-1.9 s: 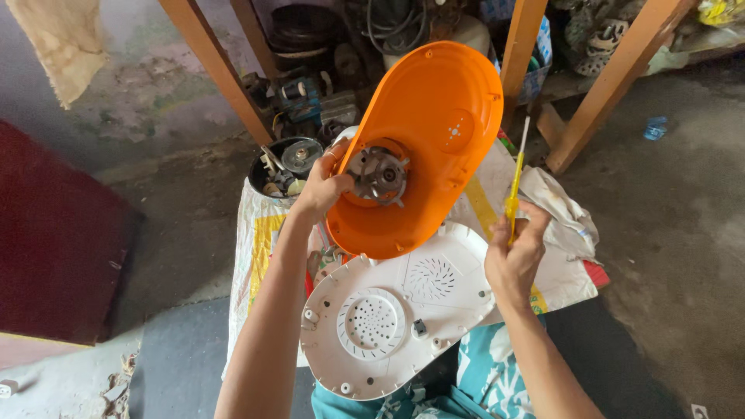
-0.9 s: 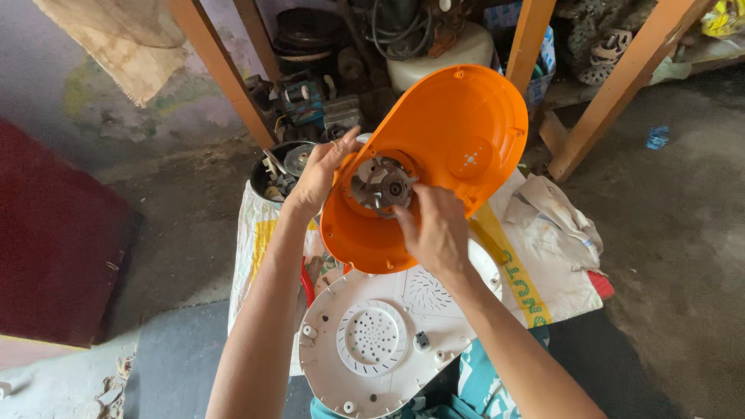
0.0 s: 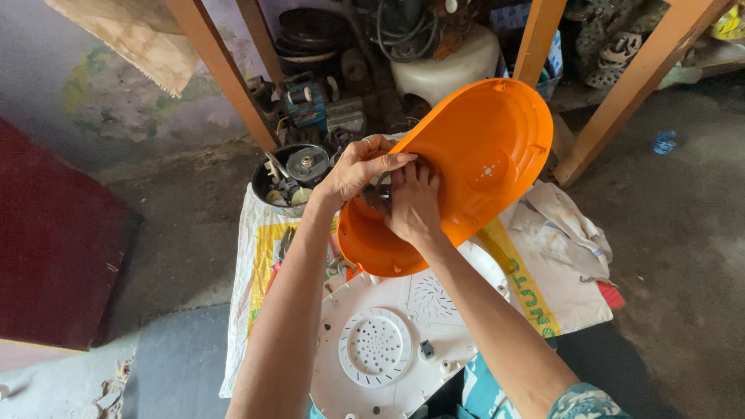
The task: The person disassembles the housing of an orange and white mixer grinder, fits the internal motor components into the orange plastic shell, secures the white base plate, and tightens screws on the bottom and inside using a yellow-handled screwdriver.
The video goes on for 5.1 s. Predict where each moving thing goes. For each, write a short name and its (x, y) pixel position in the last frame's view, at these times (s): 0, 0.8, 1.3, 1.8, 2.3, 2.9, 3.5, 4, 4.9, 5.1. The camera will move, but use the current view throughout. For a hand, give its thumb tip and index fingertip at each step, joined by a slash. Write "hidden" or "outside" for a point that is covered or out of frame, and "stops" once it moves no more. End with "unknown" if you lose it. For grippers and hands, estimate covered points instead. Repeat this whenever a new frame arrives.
orange and white mixer housing: (445, 175) (441, 168) (442, 170) (435, 183) (430, 186) (434, 189) (411, 198) (406, 172) (408, 184) (421, 202)
grey metal motor bracket: (380, 192) (379, 189) (382, 198) hidden hidden hidden hidden (387, 230) hidden hidden
left hand: (405, 160)/(404, 155) (388, 160)/(392, 155) (389, 179)/(393, 159) (432, 236)/(417, 185) (400, 203)/(403, 194) (416, 227)/(415, 221) (395, 214)/(394, 210) (355, 176)/(358, 173) (351, 138)/(334, 157) (355, 157)/(336, 158)
right hand: (375, 203)/(398, 158) (377, 210)/(394, 163) (374, 207)/(392, 175) (429, 200)/(390, 191) (419, 201)/(391, 195) (401, 206)/(374, 199) (383, 229)/(377, 212) (405, 215)/(401, 199) (390, 206)/(381, 192) (394, 226)/(375, 215)

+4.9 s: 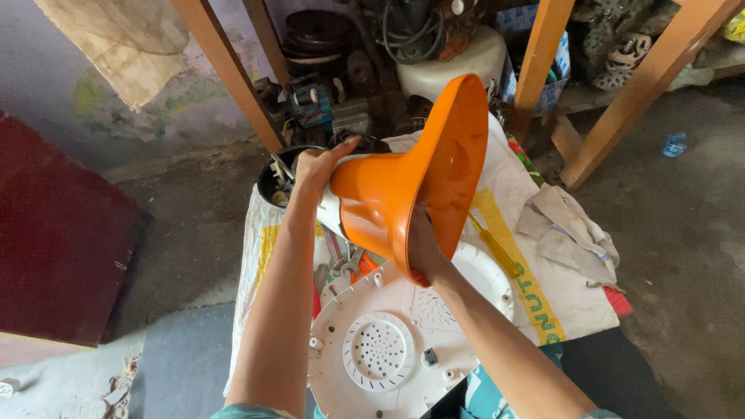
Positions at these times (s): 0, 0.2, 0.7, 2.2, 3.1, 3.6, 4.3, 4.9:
orange and white mixer housing: (410, 186) (423, 204) (439, 226) (430, 207) (406, 189) (406, 193) (398, 183) (403, 187)
left hand: (352, 140)/(336, 159) (356, 159)/(337, 160) (372, 178)/(334, 188) (346, 189)/(340, 190) (334, 188)/(342, 214) (339, 186)/(341, 196) (324, 184)/(327, 201) (303, 199)/(313, 195)
right hand: (392, 208)/(383, 194) (395, 229)/(377, 217) (420, 237)/(396, 229) (421, 203)/(393, 205) (433, 206)/(430, 212) (438, 193)/(436, 187) (414, 209)/(416, 196) (382, 252)/(384, 244)

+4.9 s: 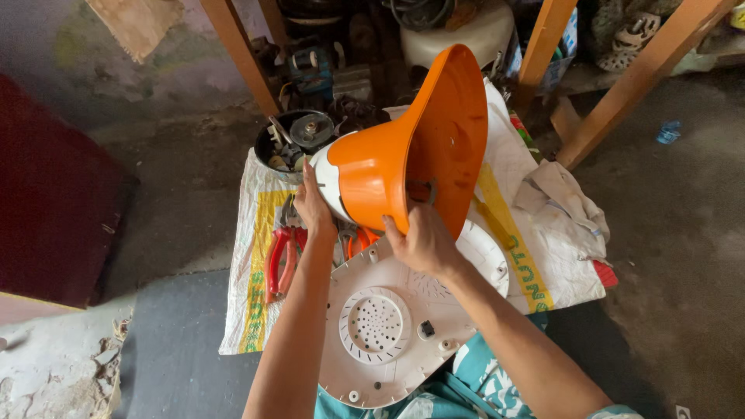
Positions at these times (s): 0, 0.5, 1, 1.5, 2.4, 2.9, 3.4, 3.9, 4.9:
orange and white mixer housing: (407, 157) (433, 118) (425, 107) (435, 100) (424, 115) (417, 122) (418, 162) (418, 199) (406, 212)
white vented base plate: (405, 311) (405, 311) (405, 311) (405, 311) (401, 303) (458, 298) (509, 137) (445, 132) (440, 137)
grey metal motor bracket: (421, 193) (416, 184) (388, 170) (396, 158) (397, 158) (380, 173) (389, 182) (398, 192) hidden
left hand: (305, 165)/(314, 163) (325, 167)/(347, 159) (345, 122)/(347, 117) (342, 126)/(348, 122) (352, 126)/(341, 121) (322, 131)/(323, 123) (318, 94)/(324, 95) (334, 113)/(335, 98) (336, 154)/(348, 110)
right hand: (385, 219)/(387, 212) (321, 191)/(345, 189) (382, 168)/(372, 152) (397, 159)/(393, 128) (464, 225)/(473, 223) (545, 215)/(538, 218) (719, 69)/(701, 67) (563, 141)/(570, 102) (584, 110)/(570, 99)

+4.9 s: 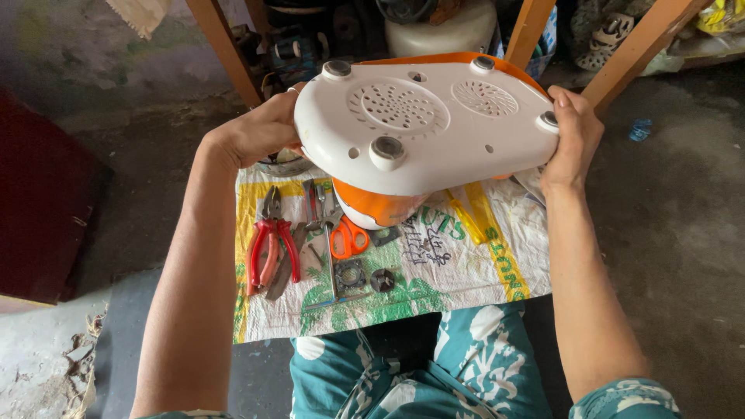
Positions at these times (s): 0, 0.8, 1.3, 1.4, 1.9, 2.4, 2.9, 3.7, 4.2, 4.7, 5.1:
orange and white mixer housing: (390, 200) (450, 91) (394, 132) (393, 134) (408, 138) (391, 149) (388, 141) (382, 146) (379, 146) (374, 144) (384, 142)
white vented base plate: (425, 122) (470, 182) (414, 200) (414, 203) (425, 212) (427, 215) (451, 193) (440, 195) stops
grey metal motor bracket: hidden hidden (370, 153) (372, 161) (369, 158) (370, 163) (370, 168) hidden hidden hidden hidden
left hand: (319, 139)/(332, 94) (389, 200)/(383, 102) (344, 234)/(320, 165) (349, 237)/(311, 178) (364, 236)/(298, 214) (363, 235)/(298, 216) (376, 238)/(313, 224) (367, 239)/(314, 222) (364, 240)/(314, 224) (362, 243)/(308, 225) (367, 242)/(313, 221)
right hand: (566, 101)/(553, 92) (574, 206)/(578, 176) (501, 195)/(512, 178) (504, 197)/(517, 178) (516, 193)/(529, 176) (521, 199)/(530, 187) (547, 164)/(556, 147) (531, 169)/(541, 159) (526, 167)/(540, 154) (522, 167)/(542, 153) (526, 172)/(540, 158)

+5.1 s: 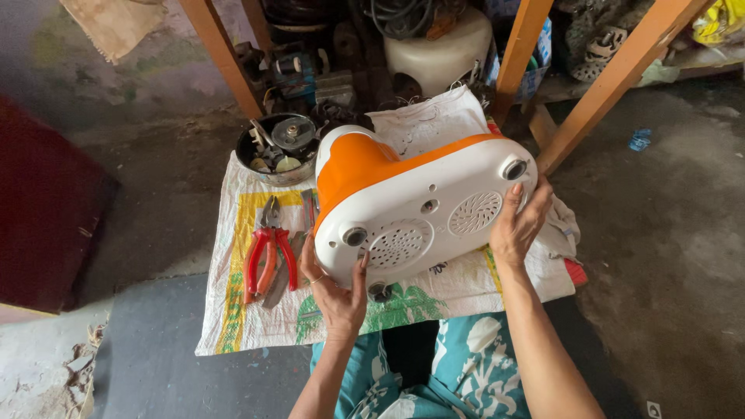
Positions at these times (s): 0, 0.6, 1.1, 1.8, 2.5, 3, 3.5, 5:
orange and white mixer housing: (378, 161) (382, 164) (378, 138) (371, 132) (361, 133) (368, 136) stops
white vented base plate: (427, 216) (431, 225) (418, 200) (412, 195) (415, 192) (415, 195) (417, 192) (420, 189)
left hand: (363, 259)/(310, 239) (376, 280)/(342, 234) (357, 239)/(330, 201) (358, 238)/(333, 219) (359, 238)/(322, 223) (358, 237)/(324, 218) (362, 238)/(332, 222) (364, 240)/(329, 225)
right hand: (518, 187)/(532, 172) (566, 183)/(543, 167) (547, 171)/(522, 156) (490, 194)/(488, 189) (481, 198)/(516, 181) (476, 199)/(511, 186) (479, 196)/(510, 184) (485, 197)/(514, 173)

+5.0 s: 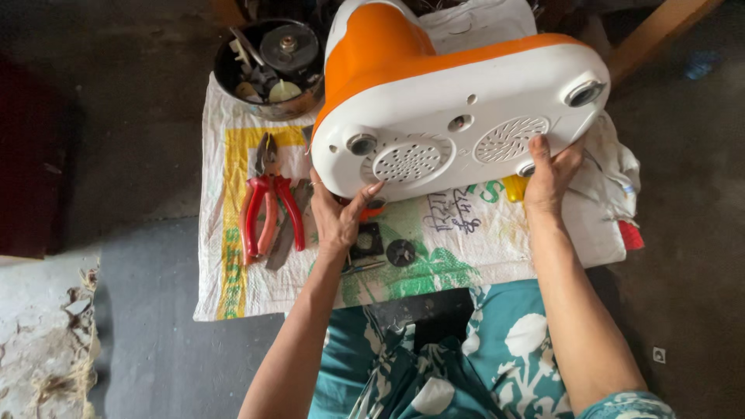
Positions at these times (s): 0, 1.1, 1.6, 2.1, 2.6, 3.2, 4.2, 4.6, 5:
orange and white mixer housing: (390, 49) (388, 24) stops
yellow-handled screwdriver: (513, 187) (513, 187) (513, 187) (513, 187) (513, 187) (513, 187) (513, 187) (522, 191) (573, 246)
small metal screw: hidden hidden hidden (472, 109) (468, 97) (470, 90) (478, 85) stops
left hand: (380, 185)/(337, 164) (383, 184)/(290, 147) (459, 149)/(448, 22) (447, 138)/(439, 31) (446, 134)/(438, 34) (446, 135)/(438, 32) (444, 138)/(444, 42) (437, 137)/(441, 48) (446, 142)/(447, 54)
right hand: (536, 139)/(573, 107) (437, 207)/(441, 204) (448, 197)/(457, 196) (482, 111)/(492, 105) (474, 97)/(481, 93) (464, 97)/(480, 98) (493, 188)/(525, 168) (503, 206)/(528, 186) (607, 258)/(606, 228)

